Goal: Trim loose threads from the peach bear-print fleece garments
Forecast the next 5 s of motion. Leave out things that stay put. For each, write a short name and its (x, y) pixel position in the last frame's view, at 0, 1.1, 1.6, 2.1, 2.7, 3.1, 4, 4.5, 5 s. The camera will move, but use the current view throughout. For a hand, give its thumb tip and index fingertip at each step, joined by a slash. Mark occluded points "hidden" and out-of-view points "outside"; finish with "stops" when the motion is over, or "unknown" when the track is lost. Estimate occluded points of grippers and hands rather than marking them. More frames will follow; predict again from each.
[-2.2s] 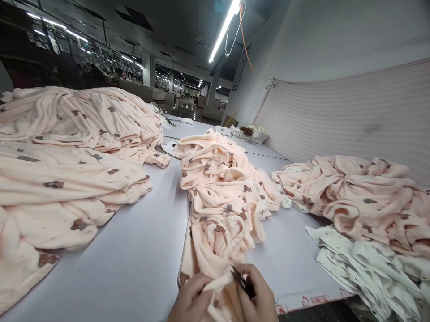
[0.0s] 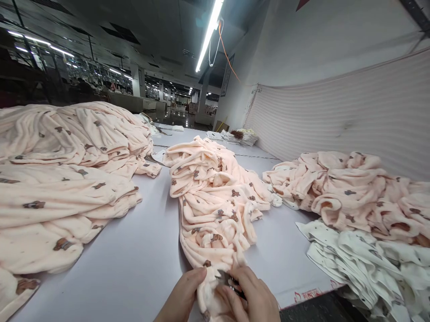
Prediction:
black thread snips: (230, 282) (289, 227) (281, 255) (273, 287) (274, 263) (269, 276) (304, 266) (300, 274) (295, 269)
peach bear-print fleece garment: (210, 228) hidden hidden (180, 197) stops
peach bear-print fleece garment with ruffle: (249, 186) (249, 186) (228, 200) (227, 220) (232, 213) (232, 211) stops
right hand: (227, 287)/(226, 280) (285, 221)/(279, 223) (274, 252)/(269, 240) (268, 283)/(261, 279) (266, 261)/(263, 258) (268, 278)/(259, 261) (296, 262)/(292, 261) (289, 266)/(277, 266) (292, 264)/(291, 267)

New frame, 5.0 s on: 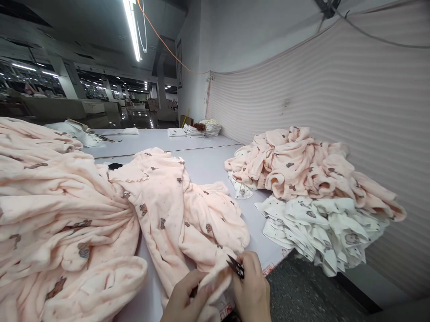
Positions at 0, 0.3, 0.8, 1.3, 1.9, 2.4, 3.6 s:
black thread snips: (236, 267) (226, 281) (220, 282) (243, 243) (252, 252) (235, 263) (218, 265)
left hand: (210, 285)/(215, 279) (201, 274)/(212, 270) (198, 274)/(210, 273) (196, 283)/(199, 279) (215, 256)/(216, 241) (207, 268)/(206, 261) (199, 250)/(213, 252)
right hand: (233, 262)/(233, 265) (219, 281)/(214, 268) (217, 281)/(210, 275) (244, 245)/(241, 238) (241, 247)/(242, 240) (229, 257)/(229, 259) (216, 267)/(211, 255)

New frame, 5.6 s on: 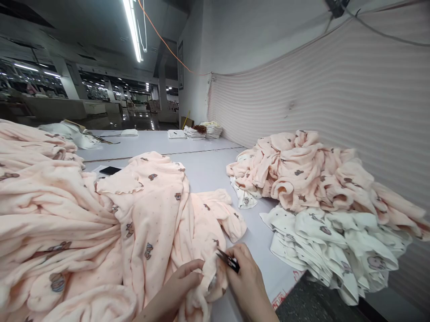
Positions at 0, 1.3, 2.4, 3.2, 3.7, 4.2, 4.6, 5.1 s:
black thread snips: (228, 260) (216, 279) (215, 282) (215, 277) (209, 286) (237, 259) (222, 260) (227, 254)
left hand: (206, 279)/(213, 269) (199, 271)/(210, 264) (195, 269)/(201, 275) (192, 275)/(198, 276) (156, 242)/(167, 235) unknown
right hand: (226, 261)/(223, 259) (213, 280)/(207, 266) (212, 283)/(206, 269) (206, 275)/(200, 271) (202, 285)/(207, 277) (227, 254)/(230, 271) (221, 258)/(221, 242) (222, 249)/(222, 245)

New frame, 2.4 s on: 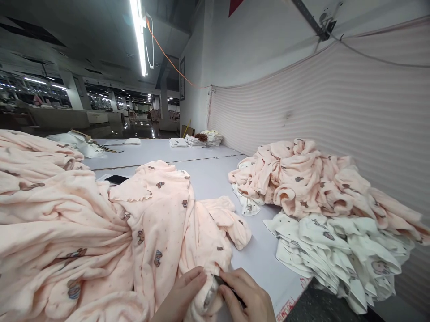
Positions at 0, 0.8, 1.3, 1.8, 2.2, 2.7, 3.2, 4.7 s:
black thread snips: (227, 286) (227, 280) (219, 294) (246, 265) (231, 266) (236, 259) (224, 265) (238, 245)
left hand: (208, 272)/(214, 280) (206, 278)/(211, 280) (170, 247)/(180, 241) unknown
right hand: (225, 286)/(218, 273) (219, 279)/(213, 275) (212, 292)/(217, 284) (235, 260)/(239, 278) (230, 264)/(230, 248) (231, 255)/(230, 251) (218, 265)/(213, 259) (233, 242)/(232, 241)

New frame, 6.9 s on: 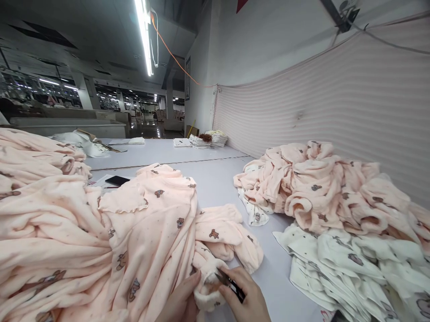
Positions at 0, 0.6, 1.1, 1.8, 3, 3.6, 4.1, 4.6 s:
black thread snips: (230, 284) (240, 267) (271, 259) (264, 304) (245, 272) (249, 276) (240, 264) (237, 285)
left hand: (204, 269)/(219, 264) (204, 284)/(208, 298) outside/(222, 314) (230, 300)/(231, 279) (171, 259)/(174, 263) (216, 277)/(218, 266) (221, 271)/(227, 276) (220, 267)/(226, 275)
right hand: (221, 284)/(217, 269) (237, 272)/(233, 278) (263, 256)/(258, 266) (261, 298)/(259, 295) (249, 282)/(242, 260) (235, 278)/(233, 274) (235, 261)/(238, 268) (233, 281)/(228, 273)

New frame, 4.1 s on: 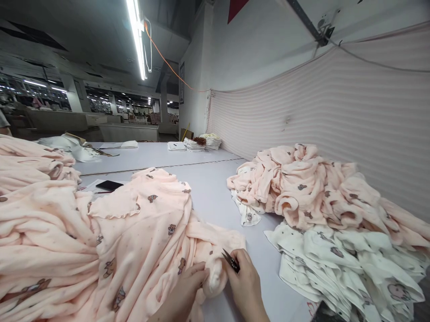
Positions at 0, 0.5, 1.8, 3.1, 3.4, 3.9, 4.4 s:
black thread snips: (231, 261) (227, 281) (230, 270) (228, 273) (219, 282) (225, 275) (249, 253)
peach bear-print fleece garment with ruffle: (157, 248) (157, 247) (157, 244) (155, 245) (154, 247) (154, 245) (149, 248)
left hand: (212, 268)/(219, 273) (211, 263)/(217, 271) (202, 270)/(205, 257) (200, 267)/(208, 267) (200, 273)/(212, 268) (173, 244)/(183, 232) (205, 321)/(197, 315)
right hand: (226, 258)/(229, 265) (224, 277)/(219, 270) (224, 270)/(221, 257) (218, 271)/(218, 271) (214, 282)/(208, 275) (226, 283)/(226, 263) (242, 247)/(244, 261)

